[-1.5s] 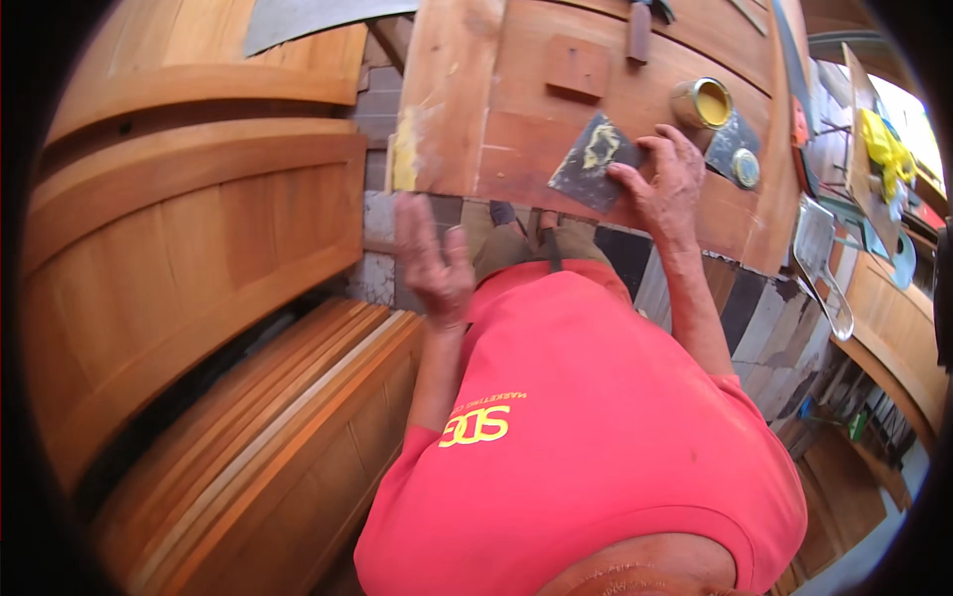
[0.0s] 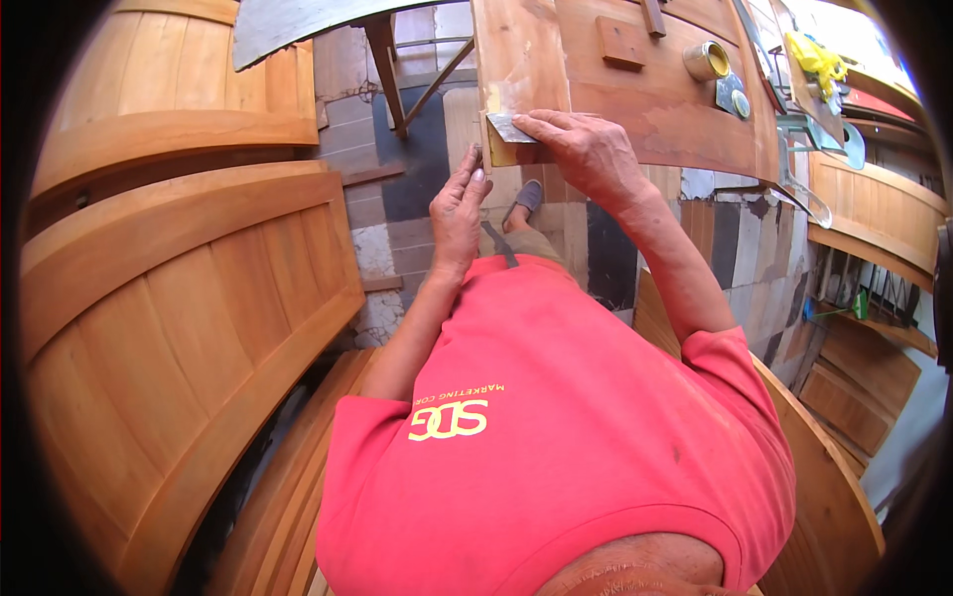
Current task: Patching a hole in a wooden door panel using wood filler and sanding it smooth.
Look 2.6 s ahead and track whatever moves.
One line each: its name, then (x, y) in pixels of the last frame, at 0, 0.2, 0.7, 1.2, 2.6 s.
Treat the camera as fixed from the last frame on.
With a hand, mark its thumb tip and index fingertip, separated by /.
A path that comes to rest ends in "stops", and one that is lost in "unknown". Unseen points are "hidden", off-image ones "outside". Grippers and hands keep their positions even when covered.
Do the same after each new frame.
flat metal putty scraper: (517, 128) (518, 134) (522, 154) (533, 179) (632, 258)
left hand: (479, 172)/(472, 146) (479, 172)/(475, 148) (477, 172)/(477, 150) (477, 175)/(476, 149) (477, 192)/(485, 202)
right hand: (549, 138)/(524, 121) (549, 142)/(526, 125) (552, 164)/(527, 150) (548, 200)/(530, 178) (637, 256)/(634, 251)

